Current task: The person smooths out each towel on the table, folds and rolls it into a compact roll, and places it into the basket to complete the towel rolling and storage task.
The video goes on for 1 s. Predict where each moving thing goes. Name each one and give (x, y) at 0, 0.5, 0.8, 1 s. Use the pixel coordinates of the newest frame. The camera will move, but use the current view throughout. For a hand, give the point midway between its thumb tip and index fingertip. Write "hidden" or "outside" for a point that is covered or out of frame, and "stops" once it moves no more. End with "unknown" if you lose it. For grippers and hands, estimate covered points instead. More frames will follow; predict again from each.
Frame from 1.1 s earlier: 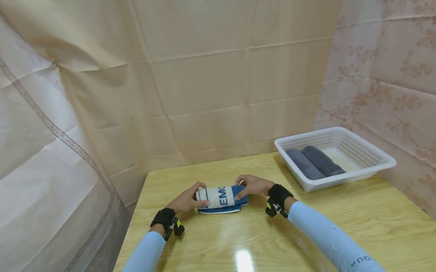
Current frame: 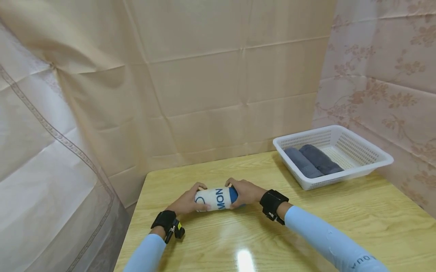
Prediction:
white and blue lettered towel: (217, 199) (220, 196) (242, 178) hidden
left hand: (209, 198) (212, 198) (223, 194) unknown
right hand: (229, 198) (233, 198) (254, 181) unknown

